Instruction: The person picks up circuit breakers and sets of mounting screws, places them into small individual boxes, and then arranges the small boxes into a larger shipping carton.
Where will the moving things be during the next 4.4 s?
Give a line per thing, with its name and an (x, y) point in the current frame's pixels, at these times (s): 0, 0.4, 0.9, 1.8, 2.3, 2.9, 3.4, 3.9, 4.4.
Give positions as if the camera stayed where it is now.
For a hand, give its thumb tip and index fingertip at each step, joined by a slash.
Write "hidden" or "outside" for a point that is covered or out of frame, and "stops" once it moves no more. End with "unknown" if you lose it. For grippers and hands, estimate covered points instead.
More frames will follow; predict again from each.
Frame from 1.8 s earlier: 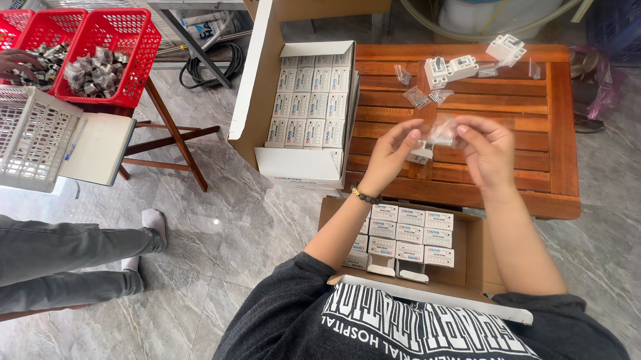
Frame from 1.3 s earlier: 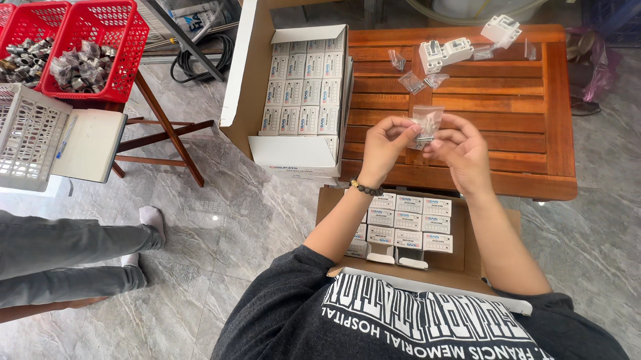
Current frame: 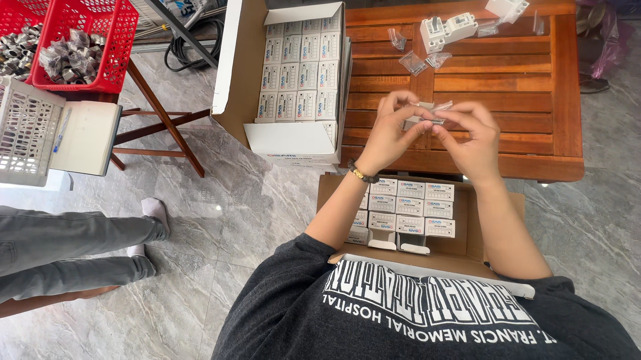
small white product box: (420, 113) (420, 113) (420, 113) (420, 113) (426, 122) (435, 124) (433, 123) (422, 119) (426, 121)
left hand: (430, 123)/(430, 118) (426, 115)/(429, 111) (427, 121)/(432, 113) (417, 105)/(422, 99) (423, 99)/(430, 95) (432, 112)/(437, 116) (432, 110)/(434, 89) (405, 112)/(403, 104) (404, 126)/(417, 114)
right hand: (432, 124)/(437, 110) (438, 120)/(439, 110) (440, 121)/(438, 114) (428, 125)/(439, 103) (433, 120)/(438, 121) (425, 127)/(441, 122) (426, 129)/(440, 120) (442, 116)/(445, 111) (438, 135)/(434, 116)

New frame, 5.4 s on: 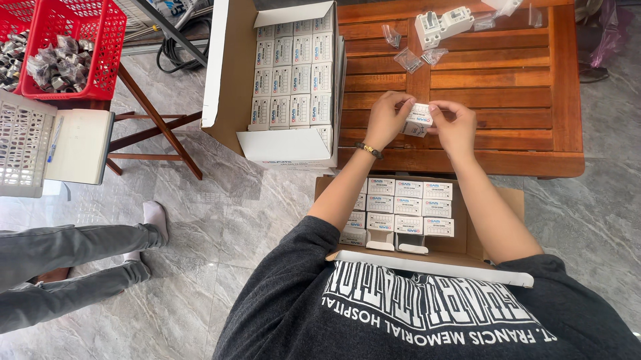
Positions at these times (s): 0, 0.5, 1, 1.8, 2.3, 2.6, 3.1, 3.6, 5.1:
small white product box: (418, 119) (418, 120) (419, 120) (414, 129) (413, 193) (420, 188) (470, 195) (460, 233) (432, 237)
small white product box: (411, 242) (411, 242) (411, 242) (411, 242) (411, 242) (411, 242) (411, 242) hidden (434, 160)
left hand: (413, 100)/(415, 100) (413, 101)/(415, 99) (412, 99)/(412, 95) (406, 144)/(411, 121) (399, 212)/(388, 190) (407, 208)/(394, 190) (458, 215)/(445, 191) (448, 250)/(464, 240) (440, 146)/(432, 147)
right hand: (433, 104)/(431, 101) (430, 104)/(432, 101) (430, 105)/(432, 100) (425, 136)/(429, 119) (450, 288)/(430, 274) (450, 296)/(429, 295) (491, 306)/(457, 306) (494, 308)/(458, 303) (452, 165)/(441, 147)

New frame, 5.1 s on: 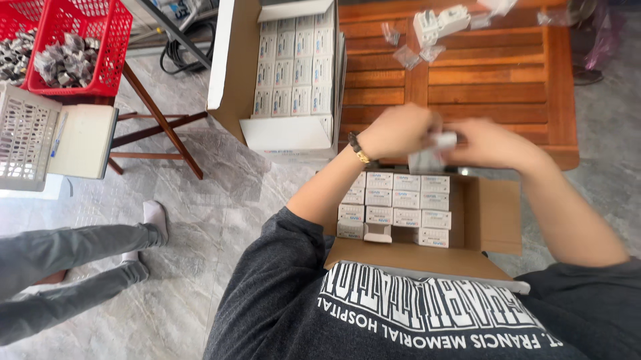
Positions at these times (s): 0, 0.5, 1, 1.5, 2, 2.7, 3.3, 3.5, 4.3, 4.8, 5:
small white product box: (431, 152) (412, 81) (408, 89) stops
white circuit breaker: (454, 19) (454, 19) (454, 19) (454, 19) (444, 22) (464, 23) (414, 110) (413, 113) (416, 119) (409, 126) (411, 125)
left hand: (436, 139)/(429, 140) (417, 118)/(418, 116) (412, 136)/(413, 131) (421, 155)/(422, 152) (423, 157)/(423, 155) (430, 153)/(431, 147) (397, 111)/(399, 89) (394, 116)/(398, 96) (394, 118)/(406, 102) (426, 126)/(401, 108) (408, 122)/(404, 107)
right hand: (447, 158)/(437, 142) (426, 128)/(417, 90) (432, 99)/(424, 78) (456, 27)/outside (450, 31)/(448, 4) (461, 41)/(480, 9) (416, 125)/(419, 96) (409, 123)/(430, 83) (418, 116)/(419, 94) (402, 133)/(404, 110) (398, 135)/(406, 109)

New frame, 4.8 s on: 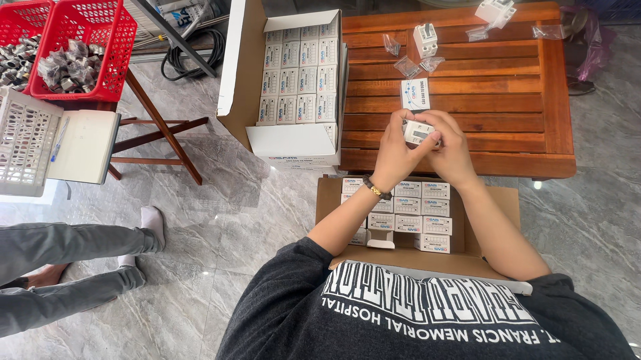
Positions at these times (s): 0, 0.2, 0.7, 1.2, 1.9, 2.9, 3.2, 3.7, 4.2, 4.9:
small white product box: (416, 94) (416, 94) (416, 94) (416, 94) (416, 94) (416, 94) (416, 94) (416, 94) (415, 99) (418, 118)
white circuit breaker: (421, 133) (423, 133) (426, 130) (419, 130) (423, 125) (415, 133) (413, 135) (418, 119) (395, 107) (410, 100)
left hand: (440, 133)/(414, 115) (420, 129)/(416, 114) (423, 144)/(412, 106) (421, 144)/(414, 116) (416, 141)/(406, 112) (418, 145)/(412, 119) (419, 148)/(415, 119) (408, 137)/(393, 101) (389, 122)/(378, 109) (399, 112)/(392, 97)
right hand: (413, 140)/(416, 118) (409, 142)/(417, 116) (422, 142)/(430, 116) (427, 141)/(425, 118) (426, 139)/(443, 112) (417, 150)/(423, 118) (416, 147)/(421, 121) (434, 124)/(438, 100) (412, 114)/(416, 97) (430, 111)/(430, 113)

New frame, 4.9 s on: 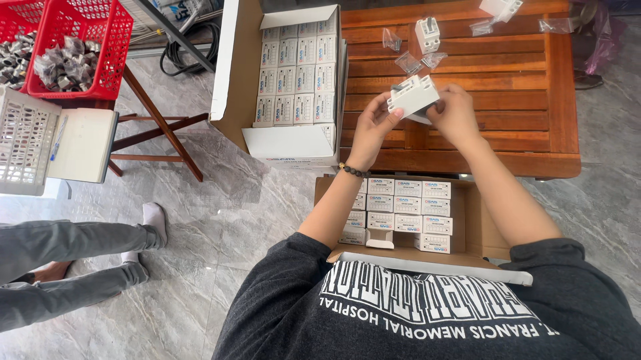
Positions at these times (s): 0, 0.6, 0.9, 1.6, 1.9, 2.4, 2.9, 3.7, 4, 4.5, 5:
small white product box: (421, 113) (421, 117) (422, 115) (425, 111) (427, 112) (424, 108) (422, 94) (420, 87) (427, 93) stops
small clear bag of screws: (433, 60) (433, 60) (433, 60) (433, 60) (433, 60) (433, 60) (429, 57) (443, 56) (449, 67) (431, 97) (428, 103)
left hand: (402, 108)/(394, 92) (416, 100)/(409, 81) (404, 107)/(405, 83) (417, 122)/(420, 91) (412, 106)/(420, 89) (410, 111)/(411, 107) (415, 112)/(423, 101) (419, 113)/(430, 106) (426, 103)/(433, 99) (423, 90)/(425, 85) (423, 91)/(426, 87)
right hand: (433, 107)/(433, 109) (425, 117)/(429, 110) (427, 120)/(425, 108) (417, 120)/(428, 102) (419, 119)/(430, 101) (420, 120)/(425, 104) (427, 73)/(424, 58) (449, 59)/(447, 56) (457, 69)/(454, 69) (439, 100)/(437, 99) (433, 112)/(432, 111)

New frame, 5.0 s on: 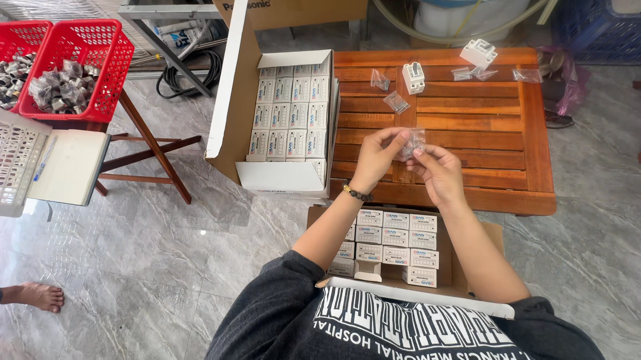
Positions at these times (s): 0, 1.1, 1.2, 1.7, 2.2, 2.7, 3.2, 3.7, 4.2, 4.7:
small clear bag of screws: (412, 144) (424, 142) (424, 143) (422, 155) (426, 154) (420, 162) (422, 163) (419, 154) (418, 155) (419, 127)
left hand: (407, 133)/(410, 129) (421, 158)/(423, 139) (420, 157)/(424, 140) (423, 161)/(430, 145) (412, 154)/(420, 145) (415, 148)/(418, 141) (414, 157)/(425, 157) (417, 159)/(420, 144) (410, 156)/(419, 145) (409, 125)/(415, 118)
right hand: (417, 151)/(417, 150) (430, 147)/(428, 147) (426, 147)/(426, 146) (435, 147)/(435, 146) (418, 163)/(427, 140) (422, 155)/(421, 154) (439, 154)/(422, 156) (424, 157)/(421, 149) (423, 155)/(423, 146) (431, 125)/(427, 112)

